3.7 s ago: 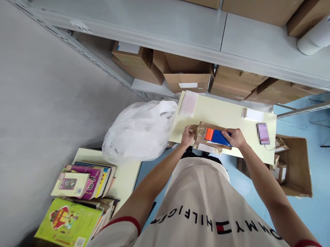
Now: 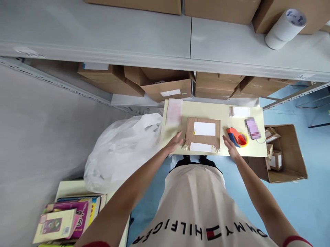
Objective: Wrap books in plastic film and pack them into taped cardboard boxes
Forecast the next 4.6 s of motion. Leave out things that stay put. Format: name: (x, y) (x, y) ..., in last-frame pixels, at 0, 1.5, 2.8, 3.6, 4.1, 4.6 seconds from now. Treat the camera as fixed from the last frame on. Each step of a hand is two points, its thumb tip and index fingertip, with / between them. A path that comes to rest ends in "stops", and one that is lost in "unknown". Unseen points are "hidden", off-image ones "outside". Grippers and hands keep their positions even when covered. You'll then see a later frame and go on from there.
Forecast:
small cardboard box with white labels: (203, 134) (207, 137) (208, 133) (203, 130) (202, 127) (202, 126)
book wrapped in white film: (174, 112) (174, 112) (174, 111) (201, 110) (206, 126) (200, 126)
left hand: (185, 145)/(183, 133) (194, 150)/(188, 126) (174, 117)/(168, 113) (184, 116)/(190, 114) (198, 127)/(202, 124) (187, 146)/(180, 120)
right hand: (223, 141)/(221, 135) (217, 150)/(224, 128) (212, 146)/(226, 129) (210, 141)/(222, 123) (210, 142)/(220, 123) unknown

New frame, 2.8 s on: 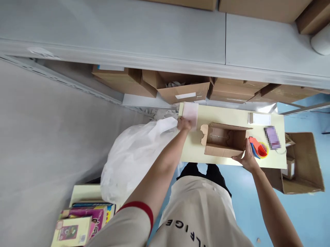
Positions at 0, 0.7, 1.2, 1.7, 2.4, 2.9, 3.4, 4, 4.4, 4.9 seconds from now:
small cardboard box with white labels: (225, 140) (221, 137) (220, 134) (221, 133) (221, 131) (222, 133) (220, 133) (224, 141) (226, 143) (223, 142)
orange and blue tape dispenser: (258, 148) (258, 148) (258, 148) (258, 148) (258, 148) (258, 148) (253, 146) (245, 143) (245, 143) (249, 144)
book wrapped in white film: (190, 115) (230, 121) (226, 135) (220, 135) hidden hidden hidden hidden hidden hidden
left hand: (190, 121)/(183, 116) (210, 127)/(216, 124) (218, 136)/(222, 131) (206, 155)/(200, 128) (205, 135)/(207, 128) (216, 141)/(219, 128) (217, 145)/(220, 131) (225, 145)/(223, 134) (232, 136)/(230, 138) (200, 136)/(201, 139)
right hand: (231, 156)/(247, 138) (229, 150)/(243, 131) (230, 152)/(240, 131) unknown

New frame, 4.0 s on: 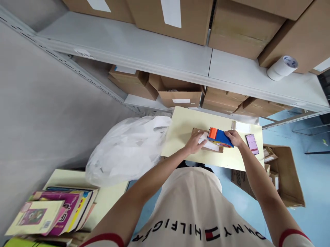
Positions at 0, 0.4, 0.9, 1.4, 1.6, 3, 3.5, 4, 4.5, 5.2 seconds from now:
small cardboard box with white labels: (208, 141) (208, 141) (206, 141) (205, 142) (207, 142) (202, 141) (205, 140) (204, 139) (201, 139) (195, 140)
orange and blue tape dispenser: (221, 138) (221, 138) (224, 140) (223, 140) (224, 139) (247, 143) (240, 150) stops
left hand: (207, 141)/(206, 133) (211, 132)/(211, 135) (187, 134)/(187, 137) (188, 135)/(183, 130) (202, 147)/(196, 128) (219, 157)/(224, 147) (196, 140)/(188, 128) (194, 142)/(191, 134) (190, 136)/(188, 131) (228, 139)/(229, 133)
right hand: (223, 131)/(230, 139) (223, 132)/(230, 139) (226, 134)/(232, 142) (226, 135)/(232, 143) (225, 135)/(232, 143) (229, 143)/(234, 146) (236, 154)/(237, 154) (213, 146)/(217, 137) (216, 138)/(214, 137) (234, 156)/(235, 158)

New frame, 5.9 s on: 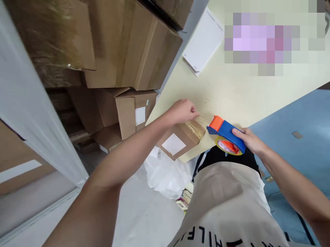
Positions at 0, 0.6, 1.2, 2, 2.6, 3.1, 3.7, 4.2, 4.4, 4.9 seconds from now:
small cardboard box with white labels: (180, 138) (179, 142) (178, 141) (178, 140) (179, 140) (167, 136) (167, 134) (169, 130) (169, 131) (164, 132)
orange and blue tape dispenser: (226, 136) (214, 150) (210, 152) (189, 127) (221, 157) (189, 116) (203, 136) (193, 124) (212, 151) (189, 114)
left hand: (198, 116)/(192, 121) (194, 127)/(190, 129) (186, 143)/(188, 136) (185, 133)/(175, 115) (179, 128)/(167, 112) (177, 130)/(162, 115) (168, 126)/(151, 118) (170, 123)/(153, 112) (170, 123)/(152, 111) (173, 127)/(154, 115)
right hand: (231, 131)/(231, 142) (217, 145)/(215, 155) (214, 145)/(212, 156) (192, 131)/(192, 113) (228, 161)/(222, 141) (196, 118)/(183, 103) (210, 142)/(205, 121) (200, 132)/(193, 111) (216, 155)/(209, 136) (191, 118)/(183, 102)

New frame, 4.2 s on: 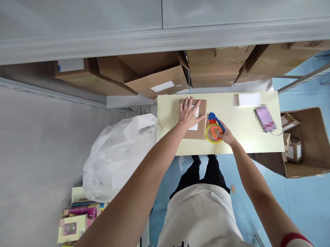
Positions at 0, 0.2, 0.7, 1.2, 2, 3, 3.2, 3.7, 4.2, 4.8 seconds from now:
small cardboard box with white labels: (193, 119) (193, 120) (188, 118) (189, 117) (188, 117) (188, 117) (188, 117) (188, 117) (200, 129) (204, 127)
orange and blue tape dispenser: (214, 128) (210, 157) (217, 121) (212, 147) (221, 124) outside outside outside stops
left hand: (204, 116)/(199, 101) (205, 115)/(199, 100) (204, 119)/(198, 103) (205, 117)/(198, 101) (234, 149)/(224, 128) outside outside (172, 131)/(162, 119) (181, 127)/(181, 129) (188, 126)/(184, 117)
right hand: (216, 136)/(217, 121) (210, 161)/(213, 145) (219, 124)/(216, 113) (214, 154)/(206, 142) (226, 142)/(229, 122) outside outside (212, 133)/(214, 118) (219, 127)/(219, 131) (227, 123)/(229, 121)

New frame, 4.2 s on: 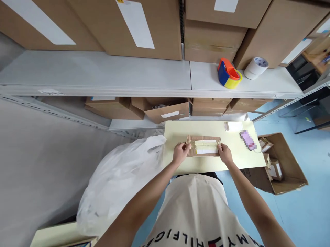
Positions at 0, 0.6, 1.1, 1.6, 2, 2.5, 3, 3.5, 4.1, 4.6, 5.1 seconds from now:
white shipping label: (235, 126) (235, 126) (235, 126) (229, 124) (231, 120) (230, 122) (231, 123) (222, 119) (235, 122) (226, 141) (199, 156)
left hand: (189, 145)/(188, 147) (194, 144)/(191, 137) (209, 137)/(209, 130) (226, 126)/(224, 126) (222, 117)/(223, 117) (233, 120)/(232, 124) (232, 120)/(232, 123) (224, 113)/(223, 116) (230, 126)/(225, 127) (220, 144)/(216, 146) (206, 162)/(203, 166)
right hand: (218, 144)/(217, 148) (223, 142)/(223, 141) (234, 133)/(234, 129) (225, 131)/(224, 127) (233, 122)/(231, 119) (234, 121)/(233, 125) (235, 120)/(233, 124) (237, 124)/(234, 122) (240, 123)/(242, 116) (221, 150)/(217, 146) (205, 164)/(203, 165)

